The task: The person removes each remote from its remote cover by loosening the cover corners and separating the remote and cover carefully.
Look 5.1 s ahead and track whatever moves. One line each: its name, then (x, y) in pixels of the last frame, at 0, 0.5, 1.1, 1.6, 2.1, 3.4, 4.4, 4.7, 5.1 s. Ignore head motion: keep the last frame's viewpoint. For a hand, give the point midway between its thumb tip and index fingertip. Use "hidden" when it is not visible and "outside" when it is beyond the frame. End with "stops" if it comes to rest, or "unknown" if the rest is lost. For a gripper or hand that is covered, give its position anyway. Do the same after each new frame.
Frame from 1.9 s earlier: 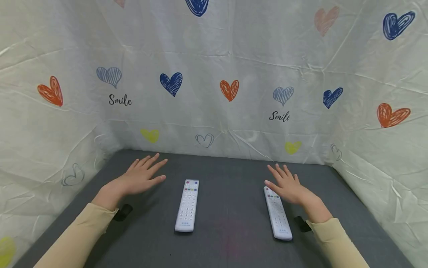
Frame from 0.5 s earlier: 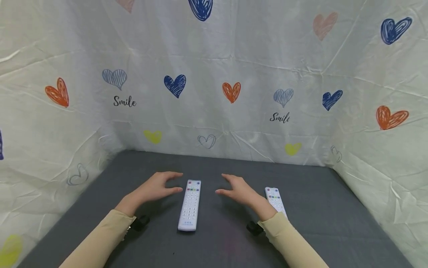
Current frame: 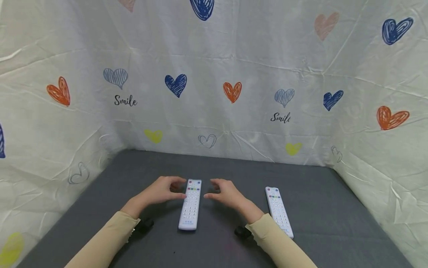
white remote control: (191, 204) (190, 204) (191, 204) (190, 201) (191, 196) (193, 176) (190, 176) (189, 181) (189, 186)
translucent silicone remote cover: (191, 204) (190, 204) (191, 204) (190, 201) (191, 196) (193, 176) (190, 176) (189, 181) (189, 186)
left hand: (175, 186) (175, 190) (176, 190) (175, 186) (176, 182) (176, 171) (173, 173) (172, 174) (172, 179)
right hand: (196, 186) (186, 192) (187, 194) (187, 191) (186, 187) (188, 174) (187, 178) stops

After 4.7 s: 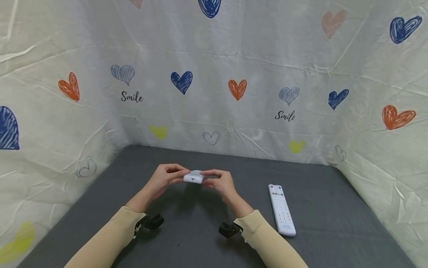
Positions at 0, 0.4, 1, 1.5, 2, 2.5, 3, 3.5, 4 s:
white remote control: (194, 177) (194, 182) (194, 187) (193, 192) (192, 195) stops
translucent silicone remote cover: (194, 177) (194, 182) (194, 187) (193, 192) (192, 195) stops
left hand: (177, 170) (177, 175) (177, 179) (178, 184) (178, 187) (178, 188) (177, 190) (179, 184) (182, 174)
right hand: (192, 175) (189, 176) (190, 181) (189, 186) (188, 190) (189, 191) stops

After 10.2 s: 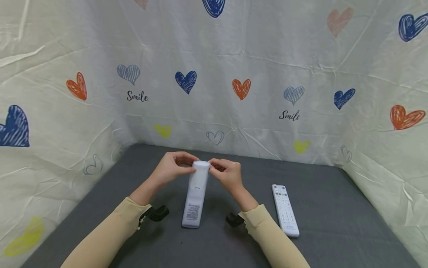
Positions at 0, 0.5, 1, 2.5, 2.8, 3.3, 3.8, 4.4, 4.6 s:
white remote control: (196, 194) (196, 195) (195, 196) (195, 199) (196, 200) (195, 196) (198, 184) stops
translucent silicone remote cover: (196, 194) (196, 195) (195, 196) (195, 199) (196, 200) (195, 196) (198, 184) stops
left hand: (186, 163) (186, 164) (184, 165) (182, 163) (182, 163) (184, 162) (183, 155) (180, 157) (180, 158)

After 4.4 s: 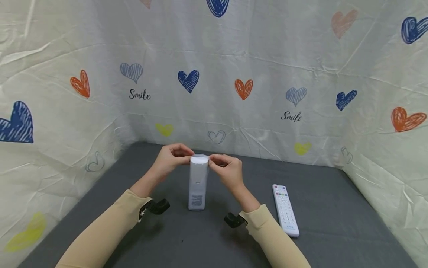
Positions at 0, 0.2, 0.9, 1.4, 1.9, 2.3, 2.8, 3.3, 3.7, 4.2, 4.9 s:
translucent silicone remote cover: (198, 183) (198, 184) (198, 185) (199, 187) (198, 190) (199, 192) (199, 194) (198, 196) stops
left hand: (182, 155) (182, 156) (182, 160) (182, 164) (181, 169) (181, 172) (180, 175) (180, 180) (180, 182) (180, 185) (180, 187)
right hand: (197, 159) (197, 159) (197, 162) (198, 167) (197, 172) (198, 173) (198, 178) (197, 183) (197, 185) (197, 187) (196, 189)

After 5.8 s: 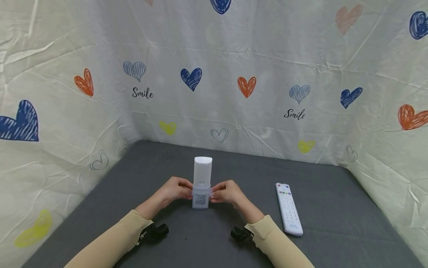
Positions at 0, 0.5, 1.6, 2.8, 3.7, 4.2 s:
right hand: (199, 192) (199, 193) (198, 197) (199, 189) (196, 165) (192, 161)

